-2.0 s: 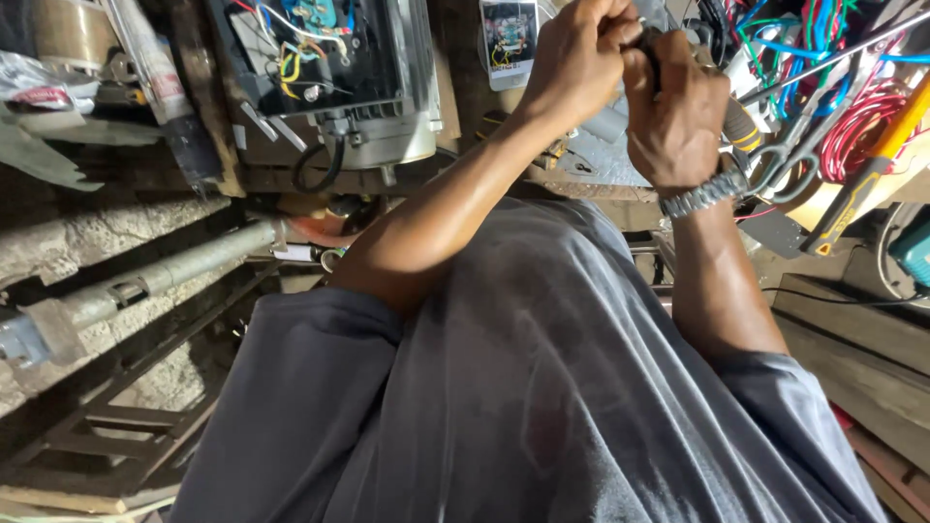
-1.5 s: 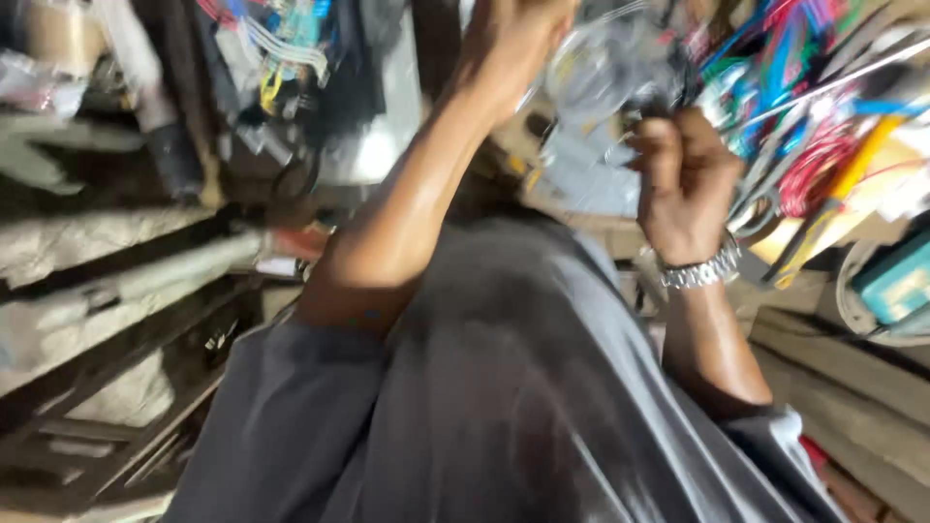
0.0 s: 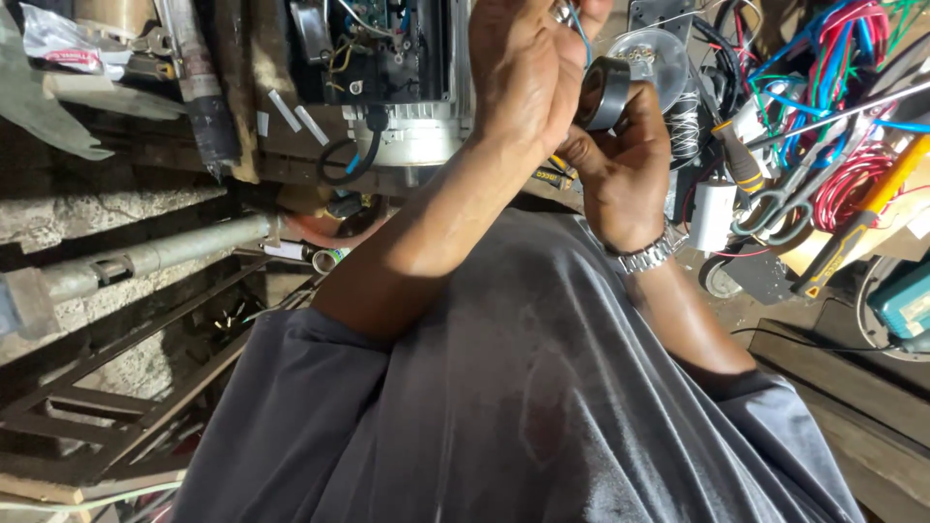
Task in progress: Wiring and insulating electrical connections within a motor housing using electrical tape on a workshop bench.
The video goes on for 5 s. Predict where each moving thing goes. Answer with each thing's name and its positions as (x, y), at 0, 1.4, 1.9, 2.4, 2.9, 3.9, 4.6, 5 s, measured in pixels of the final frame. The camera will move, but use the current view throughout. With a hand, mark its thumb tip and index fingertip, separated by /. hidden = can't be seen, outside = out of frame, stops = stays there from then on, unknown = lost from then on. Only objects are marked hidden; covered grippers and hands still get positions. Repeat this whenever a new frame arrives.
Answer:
black electrical tape roll: (603, 93) (686, 87) (657, 106) (603, 155) (575, 145) (598, 138) (600, 121) (600, 124)
short blue wire with terminals: (578, 26) (614, 114) (625, 86) (586, 130) (580, 115) (569, 84) (591, 109) (594, 105)
left hand: outside (620, 139)/(607, 132) (651, 114)/(650, 105) (591, 155)/(577, 151) (577, 150)/(571, 119) (564, 101)/(579, 95) (568, 113)/(582, 123) (570, 112)/(594, 97)
right hand: (558, 127)/(593, 100) (627, 122)/(671, 100) (631, 137)/(638, 125) (584, 180)/(598, 173) (566, 166)/(575, 155) (608, 147)/(588, 169) (608, 133)/(591, 153) (607, 133)/(590, 145)

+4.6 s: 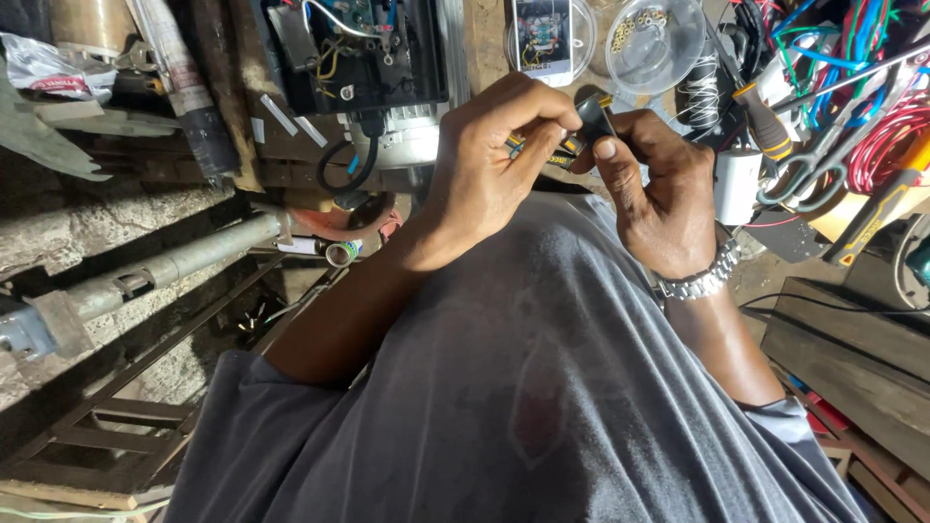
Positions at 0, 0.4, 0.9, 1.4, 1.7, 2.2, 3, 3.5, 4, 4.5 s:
black electrical tape roll: (594, 123) (594, 127) (591, 124) (602, 121) (634, 131) (603, 88) (611, 153) (608, 136) (607, 131) (586, 94)
short blue wire with terminals: (584, 112) (587, 107) (587, 107) (572, 101) (597, 116) (590, 133) (582, 121) (590, 112) (581, 118) (591, 143)
left hand: (558, 118)/(574, 130) (561, 116)/(586, 99) (585, 117)/(583, 109) (558, 105)/(570, 112) (585, 104)/(590, 117) (598, 139)/(560, 100) (567, 142)/(575, 130) (585, 115)/(580, 119) (579, 118)/(576, 122) (563, 139)/(554, 109)
right hand: (603, 139)/(586, 156) (602, 139)/(585, 148) (594, 140)/(588, 128) (580, 117)/(585, 112) (598, 123)/(606, 127) (579, 144)/(585, 96) (604, 191)/(625, 166) (584, 126)/(573, 126) (575, 126)/(576, 99) (584, 137)/(579, 95)

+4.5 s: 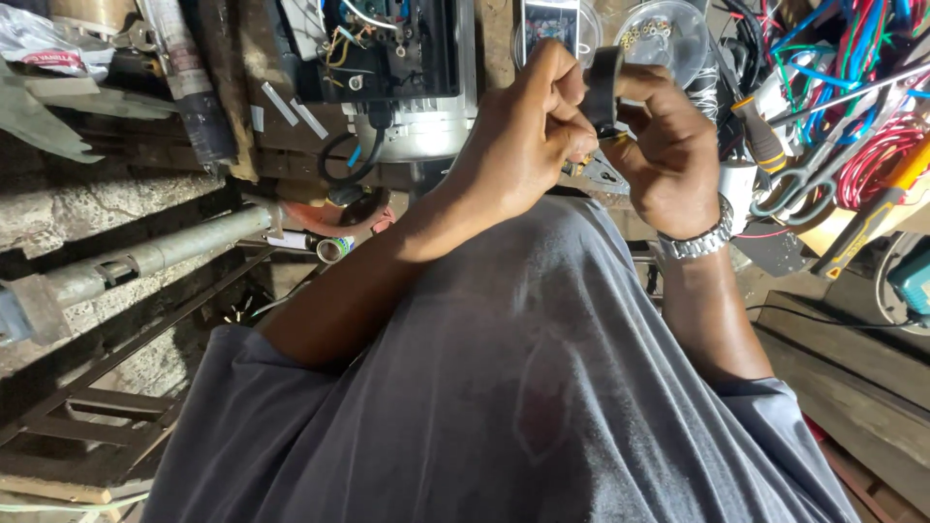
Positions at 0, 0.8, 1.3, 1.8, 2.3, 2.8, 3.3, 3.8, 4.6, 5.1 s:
black electrical tape roll: (603, 90) (599, 137) (608, 128) (620, 118) (597, 93) (601, 136) (622, 128) (687, 109) (713, 53) (763, 55)
short blue wire with terminals: (606, 139) (596, 106) (587, 98) (595, 114) (593, 107) (592, 99) (601, 98) hidden hidden hidden
left hand: (577, 135)/(571, 103) (602, 114)/(590, 109) (576, 97)/(580, 102) (573, 119)/(589, 115) (570, 113)/(555, 76) (595, 115)/(590, 102) (589, 96)/(586, 105) (676, 96)/(646, 90) (697, 23)/(687, 36) outside/(687, 1)
right hand: (599, 134)/(596, 91) (589, 147)/(593, 151) (587, 117)/(601, 146) (590, 121)/(580, 111) (589, 156)/(592, 114) (586, 156)/(589, 156) (601, 120)/(602, 145) (663, 103)/(650, 111) (698, 61)/(696, 91) (695, 53)/(697, 97)

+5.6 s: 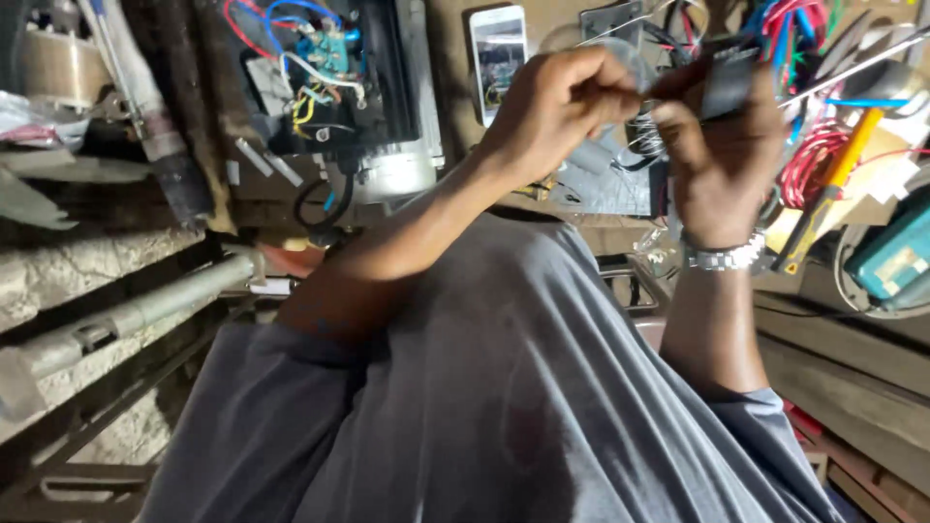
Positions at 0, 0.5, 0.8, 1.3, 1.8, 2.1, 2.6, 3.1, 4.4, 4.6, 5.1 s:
black electrical tape roll: (729, 78) (642, 131) (632, 127) (618, 122) (619, 108) (568, 123) (473, 137) (453, 85) outside outside outside
short blue wire with terminals: (641, 108) (566, 191) (584, 156) (574, 158) (509, 163) (457, 162) (399, 156) (374, 123) (315, 28) (336, 4) outside
left hand: (641, 106)/(622, 110) (585, 176)/(575, 169) (579, 159)/(563, 164) (545, 164)/(545, 168) (467, 196)/(465, 208) (356, 199)/(361, 183) (307, 171)/(294, 162) (263, 117)/(271, 114) (170, 12)/(189, 10) outside outside/(172, 5)
right hand: (657, 102)/(695, 76) (598, 170)/(628, 162) (589, 143)/(613, 146) (569, 156)/(601, 148) (575, 130)/(604, 125) (526, 150)/(552, 139) (416, 163)/(439, 162) (388, 109)/(417, 101) (329, 13)/outside outside outside

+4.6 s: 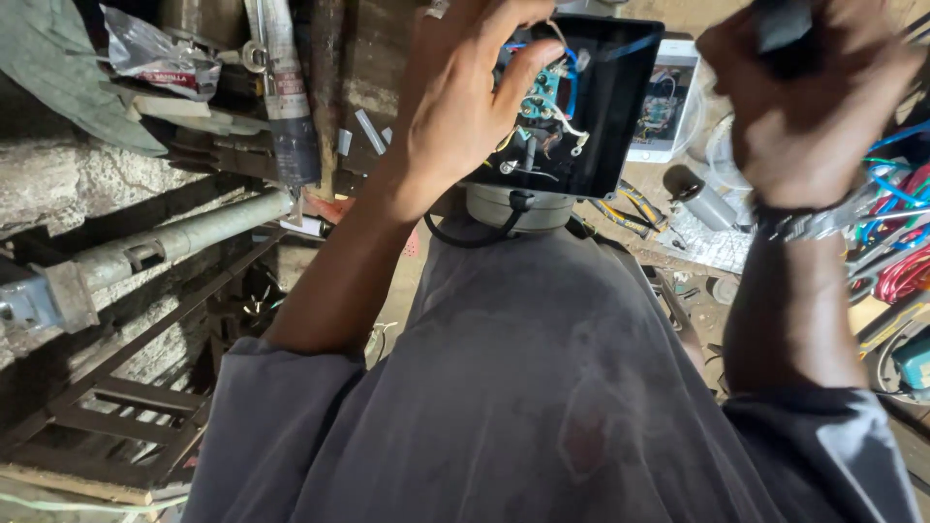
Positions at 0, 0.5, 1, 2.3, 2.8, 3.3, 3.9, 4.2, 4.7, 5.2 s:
black electrical tape roll: (786, 35) outside (735, 19) (750, 19) (693, 147) (664, 212) stops
short blue wire with terminals: (628, 48) (620, 6) (614, 35) (623, 30) (656, 33) stops
left hand: (554, 44)/(548, 14) (546, 35)/(544, 45) (547, 40)/(542, 25) unknown
right hand: (700, 32)/(742, 40) outside/(727, 10) (661, 26)/(687, 18) (719, 24)/(818, 15) (680, 212)/(686, 212) (652, 227)/(671, 211) (757, 125)/(756, 117) (755, 130)/(753, 122) (769, 142)/(762, 144) (754, 127)/(751, 119)

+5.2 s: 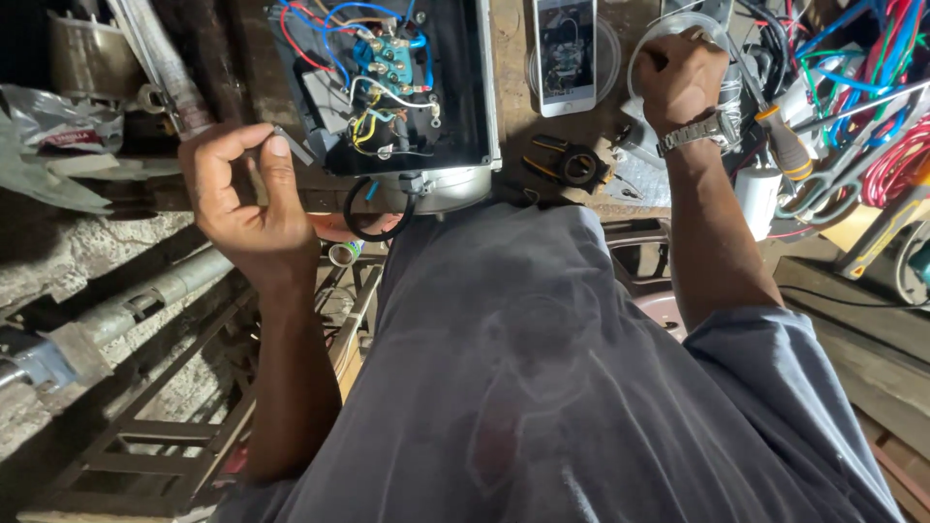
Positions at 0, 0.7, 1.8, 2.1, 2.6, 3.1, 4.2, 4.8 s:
left hand: (270, 140)/(267, 136) (272, 143)/(271, 136) (291, 134)/(291, 127) (285, 135)/(286, 127) (267, 120)/(268, 107) (246, 137)/(247, 124) (215, 127)/(216, 113) (382, 41)/(364, 17)
right hand: (645, 60)/(642, 51) (642, 55)/(636, 53) (695, 93)/(699, 101) (692, 78)/(690, 75) (505, 60)/(509, 65) (359, 76)/(362, 68) (407, 71)/(407, 65) (409, 75)/(386, 63)

